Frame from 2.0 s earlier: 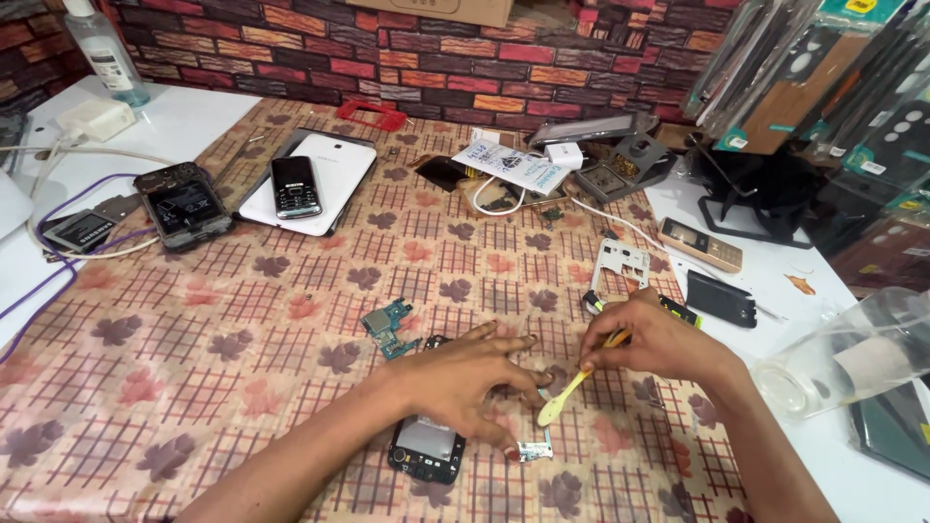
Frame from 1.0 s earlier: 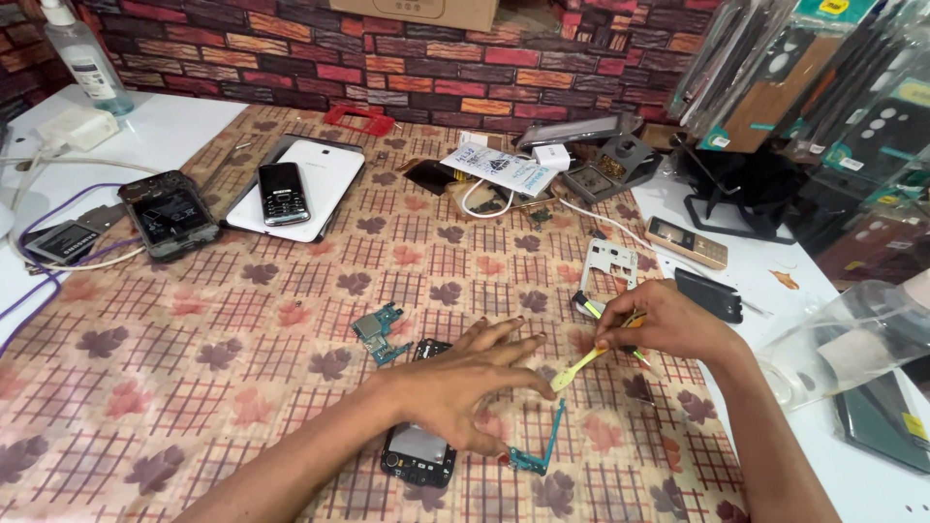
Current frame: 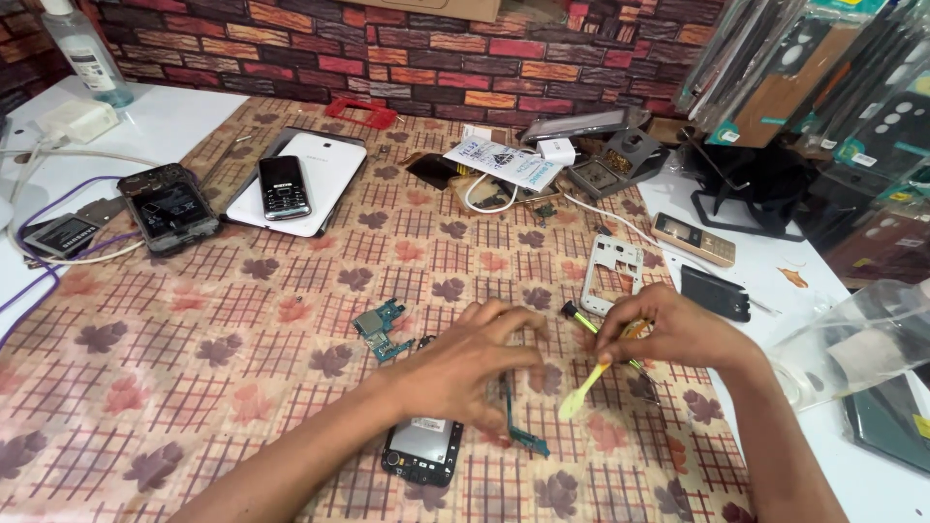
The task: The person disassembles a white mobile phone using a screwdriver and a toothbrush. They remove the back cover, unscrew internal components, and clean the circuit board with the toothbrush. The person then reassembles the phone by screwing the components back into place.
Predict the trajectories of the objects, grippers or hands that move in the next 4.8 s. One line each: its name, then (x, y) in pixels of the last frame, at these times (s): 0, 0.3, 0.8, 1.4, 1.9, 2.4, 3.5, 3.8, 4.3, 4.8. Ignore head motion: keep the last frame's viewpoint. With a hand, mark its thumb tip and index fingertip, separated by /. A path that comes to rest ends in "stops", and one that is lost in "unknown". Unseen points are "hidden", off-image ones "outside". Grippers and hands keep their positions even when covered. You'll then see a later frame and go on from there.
yellow toothbrush: (600, 369) (572, 399) (552, 389) (560, 405) (556, 386) (568, 377) (605, 325) stops
thin L-shaped circuit board: (516, 433) (509, 438) (530, 451) (529, 448) (525, 447) (525, 445) (518, 436) (518, 438) (524, 460) (529, 462)
opened smartphone body: (424, 433) (424, 433) (424, 433) (424, 433) (424, 433) (424, 433) (431, 412) (454, 417) (497, 409) (502, 414)
left hand: (493, 438)/(526, 386) (486, 448)/(504, 398) (492, 440)/(521, 410) (494, 444)/(510, 414) (495, 447)/(544, 373) (500, 456)/(543, 347) (423, 403)/(452, 342) (447, 412)/(465, 337) (489, 399)/(499, 336) (493, 426)/(505, 349)
right hand: (606, 360)/(594, 352) (572, 389)/(565, 385) (560, 382)/(553, 372) (562, 394)/(559, 392) (563, 377)/(559, 372) (576, 365)/(573, 366) (539, 374)/(520, 358) (533, 402)/(522, 396) (539, 415)/(525, 428) (533, 406)/(516, 403)

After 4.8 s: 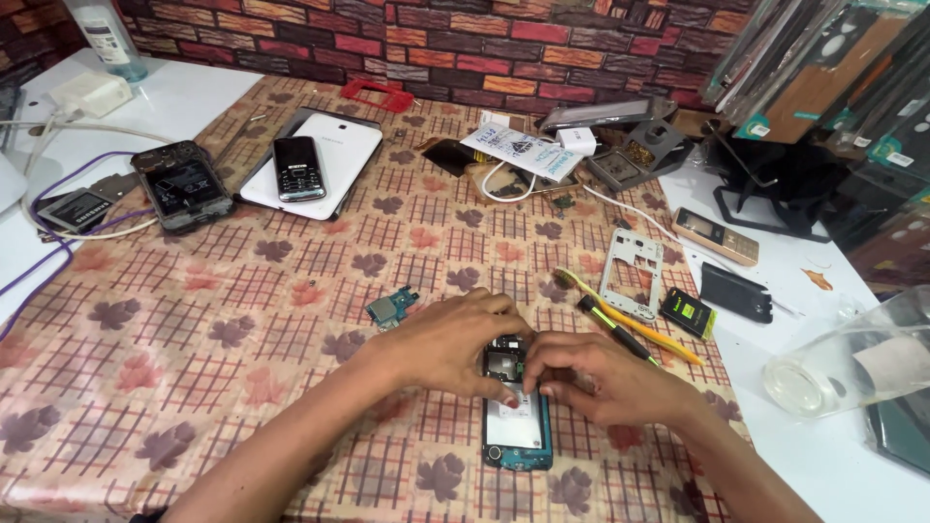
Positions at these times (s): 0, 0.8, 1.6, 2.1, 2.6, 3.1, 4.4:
blue main circuit board: (391, 308) (391, 308) (404, 305) (523, 339) (535, 331) (516, 355) (512, 363)
left hand: (506, 416)/(520, 338) (510, 478)/(540, 314) (404, 353)/(403, 287) (522, 325)/(522, 310) (521, 334)/(523, 296) (498, 340)/(500, 316) (502, 391)/(508, 338)
right hand: (548, 397)/(530, 393) (555, 389)/(545, 373) (557, 336)/(553, 327) (554, 329)/(540, 311) (565, 331)/(551, 287) (547, 362)/(535, 344) (548, 376)/(546, 370)

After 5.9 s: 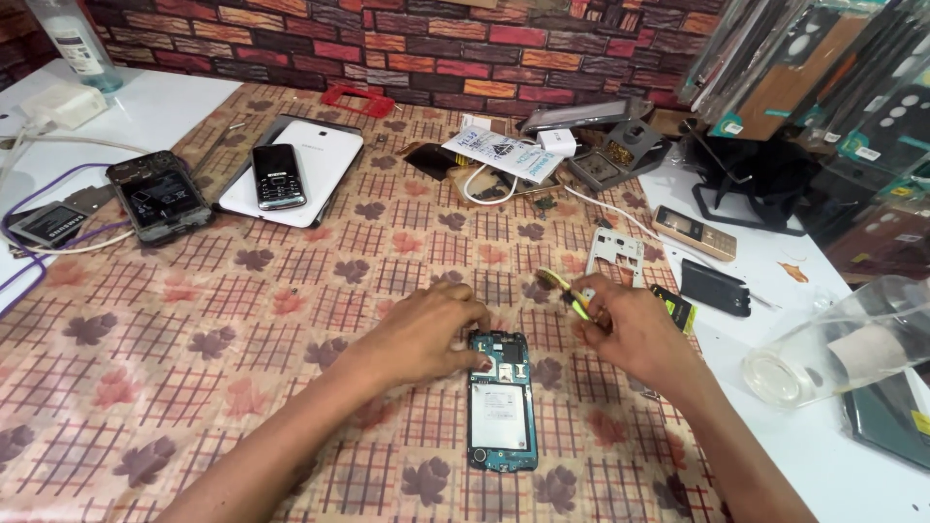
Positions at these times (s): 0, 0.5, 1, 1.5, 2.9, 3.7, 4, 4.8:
opened smartphone body: (500, 401) (498, 412) (494, 411) (494, 411) (499, 417) (517, 385) (516, 383) (490, 317)
white phone midframe: (615, 261) (615, 261) (615, 261) (595, 239) (468, 407) (495, 372) (504, 368) (469, 300)
black and green screwdriver: (581, 309) (573, 286) (696, 259) (628, 268) (571, 367) (589, 308) (582, 310) (554, 326)
left hand: (482, 373)/(477, 332) (472, 385)/(476, 335) (487, 331)/(481, 317) (463, 284)/(463, 282) (519, 355)/(508, 300) (528, 329)/(530, 322) (520, 324)/(522, 317) (472, 257)/(474, 261)
right hand: (582, 326)/(580, 294) (574, 294)/(591, 243) (678, 273)/(680, 265) (603, 298)/(605, 272) (524, 390)/(533, 369) (560, 328)/(557, 330) (556, 328)/(552, 326) (520, 358)/(520, 347)

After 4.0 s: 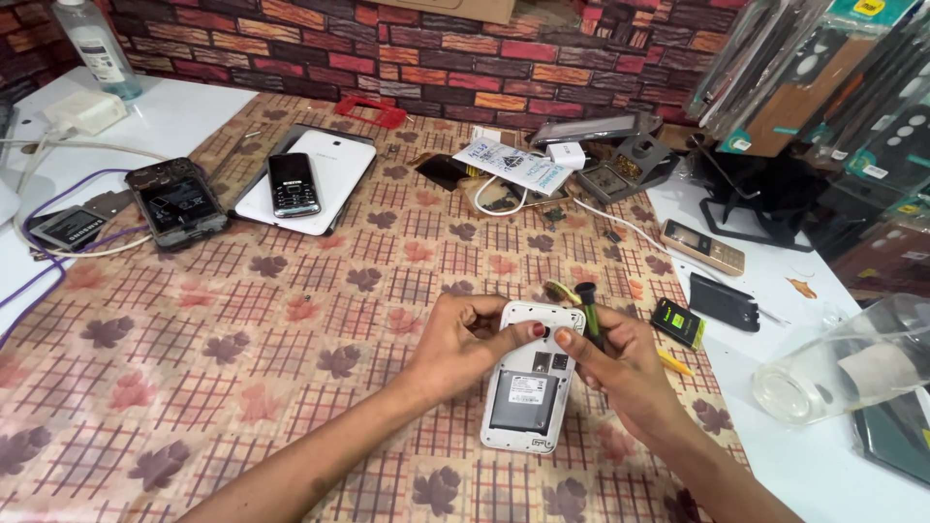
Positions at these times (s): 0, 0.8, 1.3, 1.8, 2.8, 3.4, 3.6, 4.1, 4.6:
opened smartphone body: (526, 392) (501, 326) (532, 288) (505, 326) (525, 428) (519, 441) stops
white phone midframe: (532, 378) (497, 311) (536, 274) (507, 313) (526, 423) (523, 436) stops
black and green screwdriver: (591, 321) (563, 336) (592, 316) (570, 333) (558, 333) (592, 291) (581, 296) (584, 296) (577, 302)
left hand: (531, 334)/(532, 327) (484, 266)/(486, 270) (516, 337)/(512, 321) (483, 259)/(488, 281) (505, 349)/(496, 356) (492, 373)/(495, 347) (503, 381)/(503, 342) (508, 385)/(506, 359) (529, 407)/(525, 348)
right hand: (566, 338)/(561, 336) (530, 367)/(529, 357) (558, 339)/(554, 323) (531, 372)/(533, 357) (538, 357)/(537, 360) (571, 322)/(618, 246) (566, 326)/(595, 257) (575, 317)/(614, 265) (574, 323)/(605, 270)

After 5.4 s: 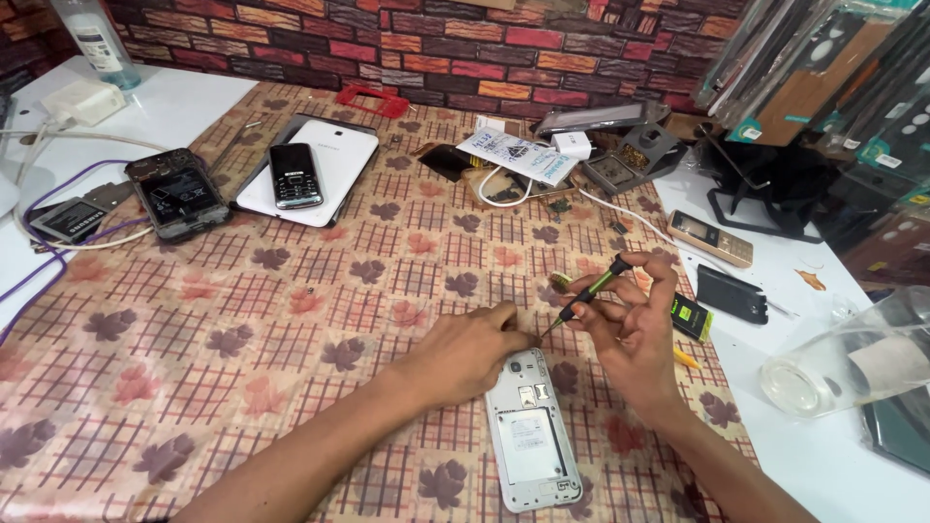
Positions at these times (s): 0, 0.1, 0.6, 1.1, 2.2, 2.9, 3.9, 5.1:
black and green screwdriver: (590, 292) (589, 292) (595, 294) (583, 301) (583, 301) (574, 308) (570, 316) (565, 304)
left hand: (491, 354)/(523, 347) (486, 356)/(517, 347) (497, 346)/(516, 339) (507, 351)/(516, 349) (500, 358)/(513, 349) (477, 389)/(505, 357) (470, 399)/(502, 355) (509, 423)/(505, 336)
right hand: (586, 308)/(621, 260) (586, 310)/(621, 260) (584, 312)/(628, 261) (573, 321)/(616, 266) (573, 323)/(615, 265) (566, 315)/(606, 270) (556, 325)/(597, 283) (563, 327)/(593, 285)

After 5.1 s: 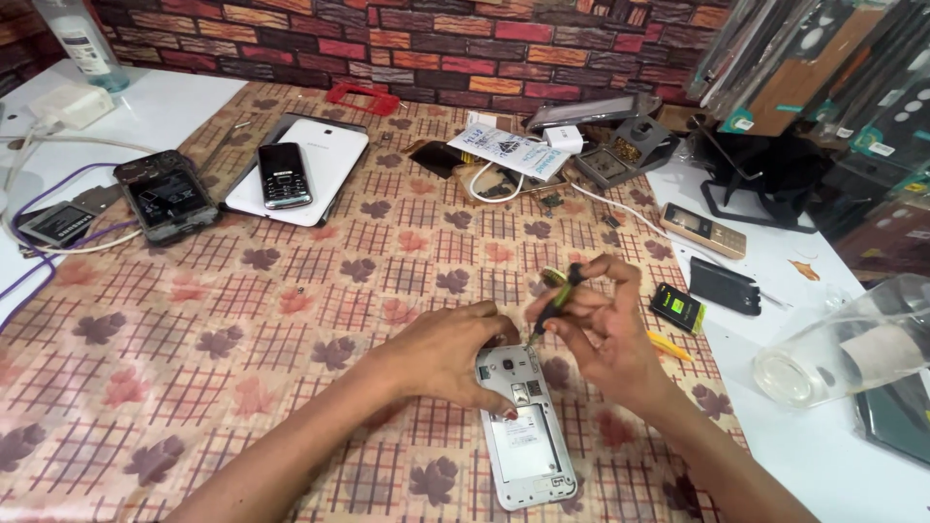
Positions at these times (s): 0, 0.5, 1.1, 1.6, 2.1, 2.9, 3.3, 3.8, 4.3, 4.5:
opened smartphone body: (525, 431) (519, 429) (508, 399) (507, 393) (512, 387) (501, 370) stops
white phone midframe: (526, 426) (521, 421) (509, 392) (507, 385) (513, 380) (502, 361) stops
black and green screwdriver: (557, 301) (576, 289) (573, 284) (570, 286) (581, 283) (587, 284) (578, 287) (538, 333) (523, 346) (523, 349)
left hand: (503, 421)/(499, 334) (498, 422)/(501, 329) (494, 385)/(498, 326) (489, 376)/(495, 311) (496, 372)/(498, 311) (479, 355)/(479, 318) (489, 365)/(475, 356) (465, 415)/(487, 403) stops
right hand: (556, 323)/(584, 282) (566, 311)/(610, 256) (562, 306)/(604, 252) (564, 305)/(605, 253) (572, 302)/(613, 250) (576, 304)/(619, 253) (571, 307)/(612, 254) (534, 356)/(572, 286) (519, 371)/(552, 296) (517, 375)/(551, 299)

